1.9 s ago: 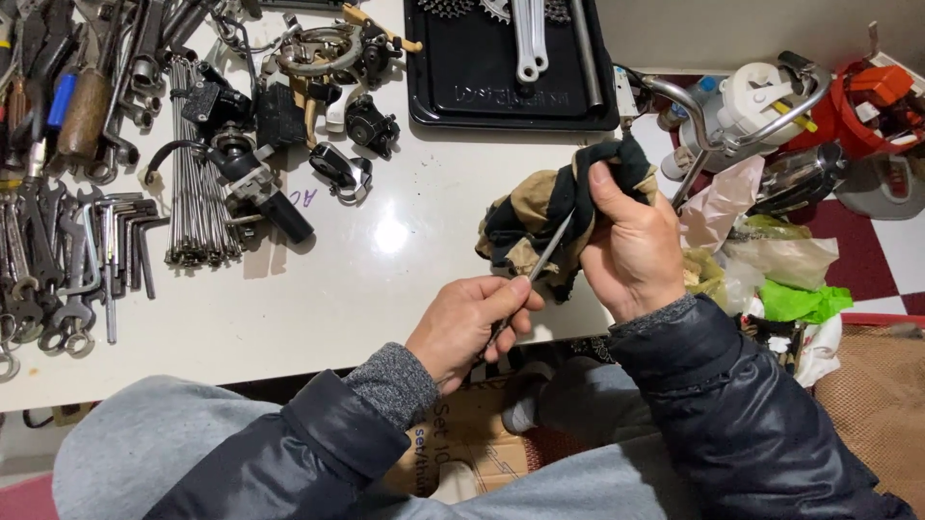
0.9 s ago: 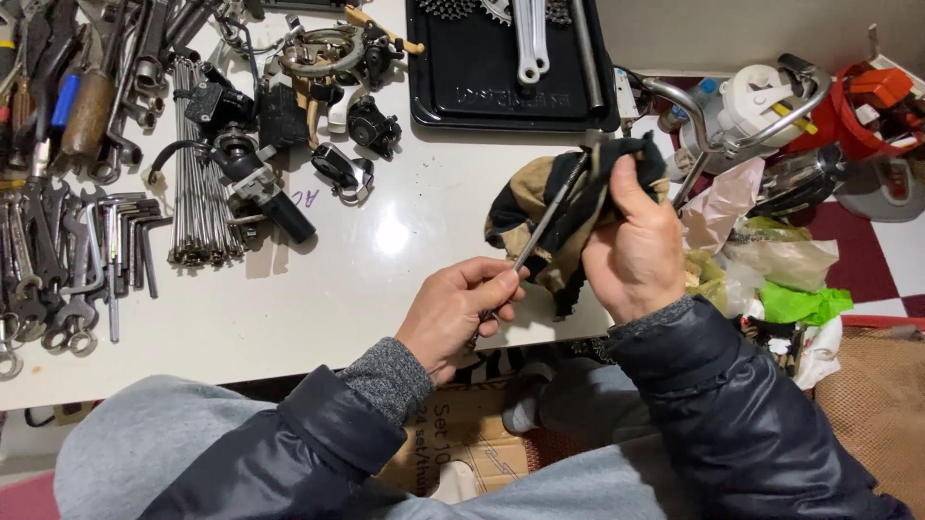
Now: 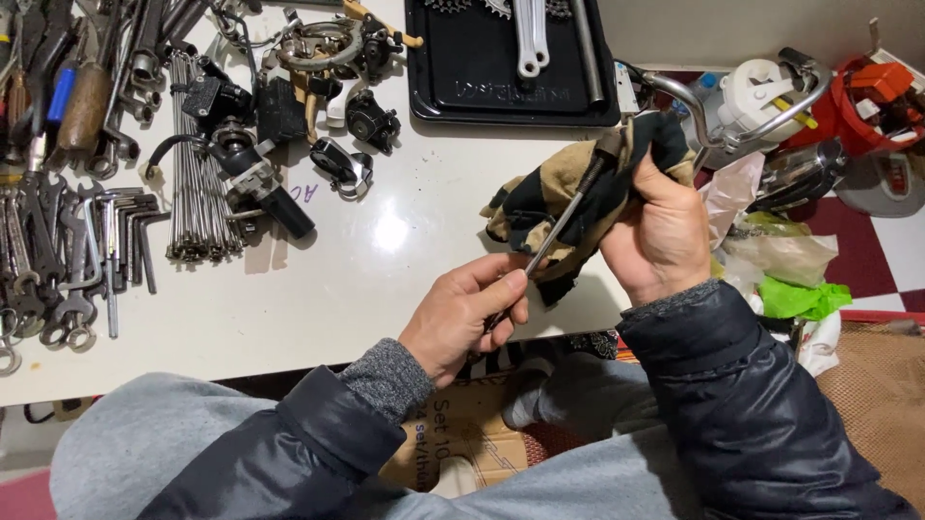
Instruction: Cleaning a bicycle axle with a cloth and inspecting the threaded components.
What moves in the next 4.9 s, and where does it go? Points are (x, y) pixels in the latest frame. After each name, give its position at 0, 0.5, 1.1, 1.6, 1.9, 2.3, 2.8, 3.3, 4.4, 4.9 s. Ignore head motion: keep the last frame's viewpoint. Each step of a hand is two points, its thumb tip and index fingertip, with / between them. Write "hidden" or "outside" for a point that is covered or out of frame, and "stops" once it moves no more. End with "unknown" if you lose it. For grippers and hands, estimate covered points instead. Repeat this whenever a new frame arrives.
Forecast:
black and tan cloth: (578, 195) (569, 209) (572, 214) (575, 222) (516, 181) stops
threaded metal axle rod with nut: (546, 247) (521, 245) (520, 249) (503, 233) (493, 229) (467, 228) (431, 244) (430, 247) (415, 252) (406, 258)
left hand: (519, 269)/(536, 269) (516, 257)/(517, 262) (509, 249)/(521, 268) (502, 243)/(499, 247) (494, 239)/(485, 240) (472, 231)/(476, 218) (439, 242)/(445, 237) (451, 234)/(446, 261) (454, 245)/(436, 254) (448, 249)/(433, 258)
right hand: (634, 139)/(633, 124) (567, 171)/(592, 129) (559, 182)/(585, 138) (593, 167)/(602, 148) (556, 219)/(566, 141) (552, 194)/(537, 186) (525, 230)/(507, 195) (522, 224)/(510, 201) (525, 218)/(511, 221) (514, 235)/(508, 219)

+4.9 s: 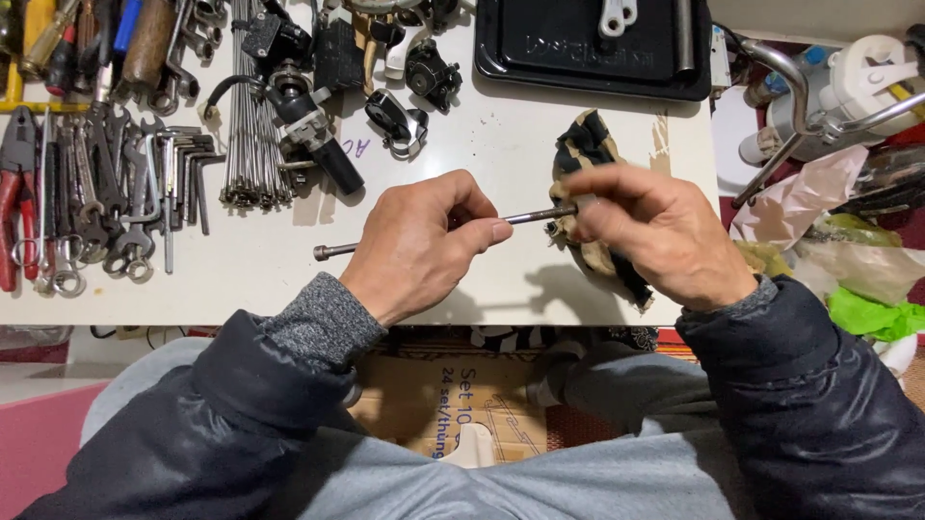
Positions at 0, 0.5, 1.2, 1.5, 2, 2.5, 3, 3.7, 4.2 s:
threaded metal axle rod with nut: (460, 230) (458, 223) (480, 211) stops
left hand: (506, 225)/(488, 233) (498, 221)/(479, 229) (517, 209)/(501, 216) (523, 200)/(521, 210) (525, 200)/(522, 210) (525, 205)/(521, 216) stops
right hand: (581, 217)/(575, 199) (563, 219)/(554, 184) (581, 212)/(575, 184) (588, 185)/(583, 180) (594, 183)/(591, 186) (597, 200)/(593, 181) (584, 211)/(583, 182) (591, 223)/(585, 188) (587, 226)/(583, 189)

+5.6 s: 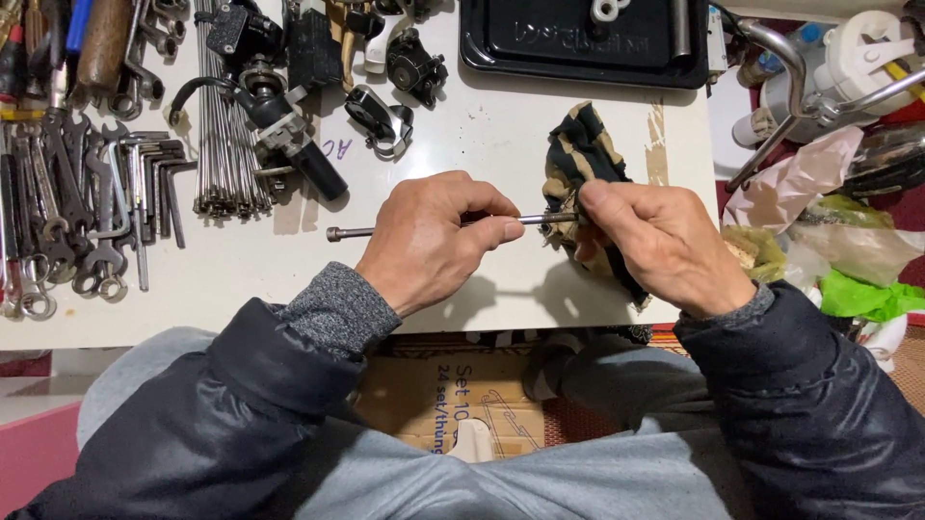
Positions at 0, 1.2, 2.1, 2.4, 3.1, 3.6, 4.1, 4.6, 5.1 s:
right hand: (587, 193)/(596, 250) (579, 244)/(576, 202) (582, 244)/(577, 208) (590, 203)/(586, 239) (584, 239)/(573, 180) (584, 236)/(577, 178) (580, 223)/(570, 173) (583, 206)/(568, 178) (582, 206)/(564, 184)

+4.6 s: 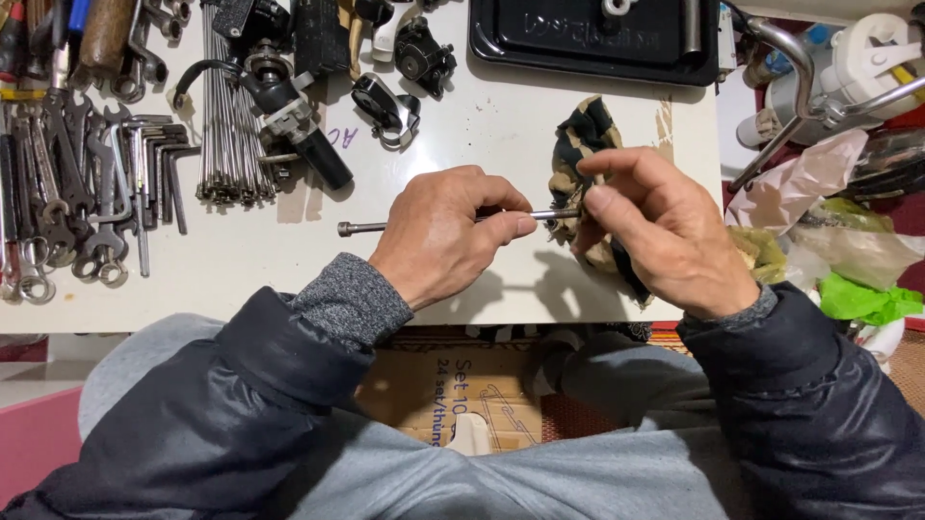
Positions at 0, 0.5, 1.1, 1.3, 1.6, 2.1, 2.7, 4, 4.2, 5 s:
right hand: (592, 200)/(577, 172) (591, 199)/(572, 177) (588, 231)/(578, 175) (589, 198)/(571, 173) (587, 230)/(577, 172) (581, 230)/(570, 178) (582, 197)/(565, 177) (588, 188)/(606, 248) (582, 241)/(576, 192) (579, 211)/(570, 200)

